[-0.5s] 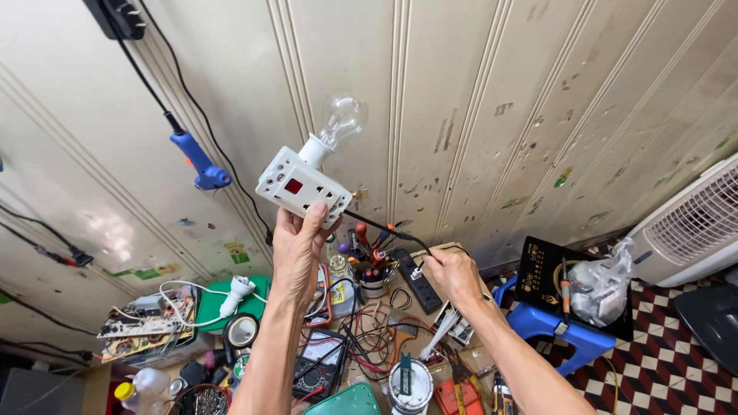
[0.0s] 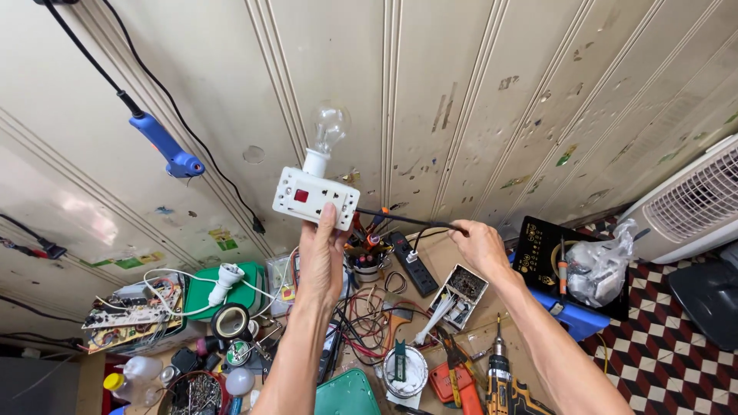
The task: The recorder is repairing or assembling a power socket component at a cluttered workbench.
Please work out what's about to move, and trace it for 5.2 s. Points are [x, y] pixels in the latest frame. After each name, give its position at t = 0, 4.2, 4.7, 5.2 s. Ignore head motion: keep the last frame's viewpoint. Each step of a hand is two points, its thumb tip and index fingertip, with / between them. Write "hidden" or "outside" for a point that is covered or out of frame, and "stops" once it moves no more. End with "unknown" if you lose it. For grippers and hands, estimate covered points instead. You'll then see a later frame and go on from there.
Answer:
white socket box with light bulb and black cord: [315, 198] [402, 247] [413, 246] [402, 272]
right hand: [451, 235]/[454, 221] [400, 268]/[417, 252] [415, 271]/[425, 246] [416, 379]/[415, 386]

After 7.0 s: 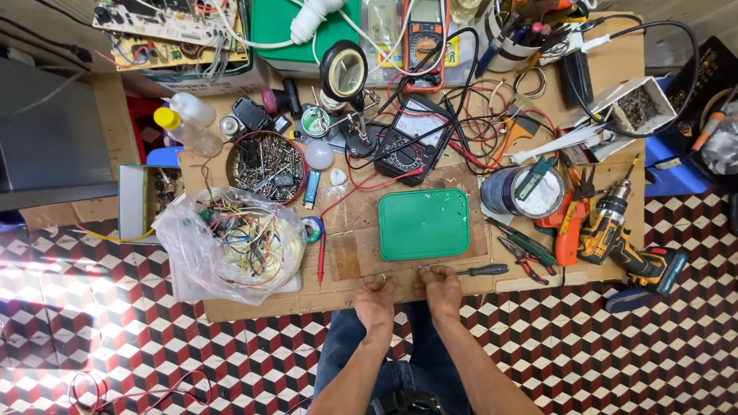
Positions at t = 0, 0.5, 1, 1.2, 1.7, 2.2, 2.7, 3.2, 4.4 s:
clear plastic bag of wire scraps: [234, 243] [234, 243] [234, 243] [234, 243] [234, 243] [234, 243] [234, 243] [234, 243] [222, 264]
small white wire scrap: [383, 278] [396, 263] [414, 244] stops
left hand: [395, 281]/[379, 280] [385, 274]/[384, 273] [390, 270]/[392, 258] [345, 303]/[342, 292] [348, 309]/[343, 308] [344, 303]/[342, 304] [443, 232]/[437, 229] [457, 220]/[452, 216] [153, 295]/[166, 288]
right hand: [424, 269]/[427, 268] [436, 267]/[439, 266] [457, 254]/[452, 248] [467, 275]/[460, 272] [450, 308]/[448, 312] [474, 290]/[468, 293] [484, 218]/[479, 203] [484, 207]/[484, 199] [282, 236]/[286, 227]

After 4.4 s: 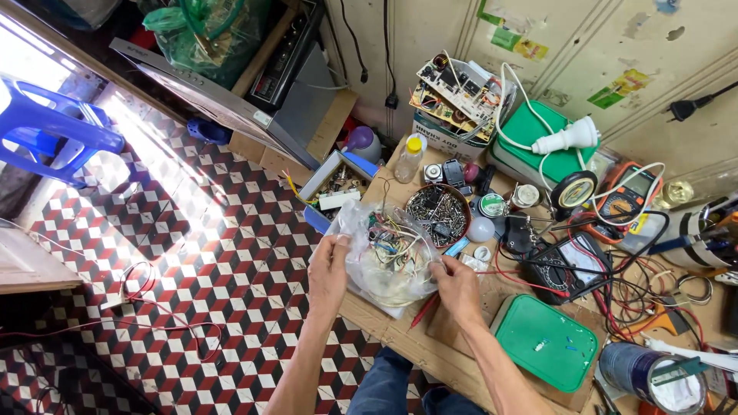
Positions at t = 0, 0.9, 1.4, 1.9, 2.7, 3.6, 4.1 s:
plastic box with green lid: [545, 342] [545, 342] [545, 342] [530, 337] [496, 380] [362, 312] [359, 323]
clear plastic bag of wire scraps: [387, 254] [449, 339] [468, 302] [474, 276] stops
small white wire scrap: [541, 345] [541, 345] [541, 345] [541, 345] [494, 389] hidden hidden
left hand: [341, 241]/[343, 242] [421, 296]/[429, 285] [425, 312]/[422, 294] [486, 336]/[475, 312] [461, 381]/[450, 354] [348, 311]/[312, 295] [335, 322]/[308, 306]
right hand: [431, 266]/[432, 262] [465, 292]/[448, 283] [500, 298]/[498, 287] [572, 365]/[574, 359] [545, 388]/[539, 370] [404, 306]/[391, 308] [404, 314]/[389, 320]

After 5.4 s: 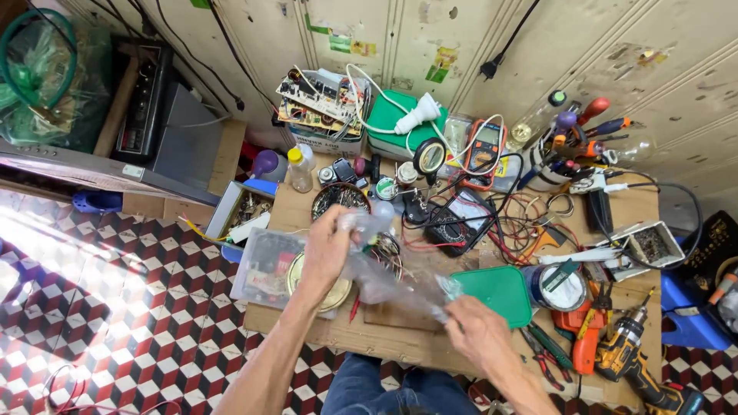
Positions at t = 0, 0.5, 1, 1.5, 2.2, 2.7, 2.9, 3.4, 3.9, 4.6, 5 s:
clear plastic bag of wire scraps: [386, 271] [409, 284] [395, 290] [412, 284] [408, 291] [413, 303] [423, 302] [423, 299] [425, 272] [394, 320] [295, 305]
left hand: [354, 223]/[362, 221] [357, 274]/[350, 265] [429, 292]/[440, 265] [402, 246]/[416, 262] [407, 255]/[427, 253] [424, 318]/[437, 301] [410, 296]/[419, 273] [420, 291]/[416, 282] [411, 281]/[407, 275] [383, 308]/[371, 286] [247, 274]/[258, 276]
right hand: [452, 313]/[450, 306] [494, 293]/[497, 271] [431, 279]/[427, 264] [434, 259]/[434, 262] [436, 269]/[438, 268] [442, 269]/[435, 282] [435, 266]/[436, 294] [426, 273]/[428, 271] [438, 247]/[437, 245] [389, 281]/[383, 284] [361, 307]/[359, 275]

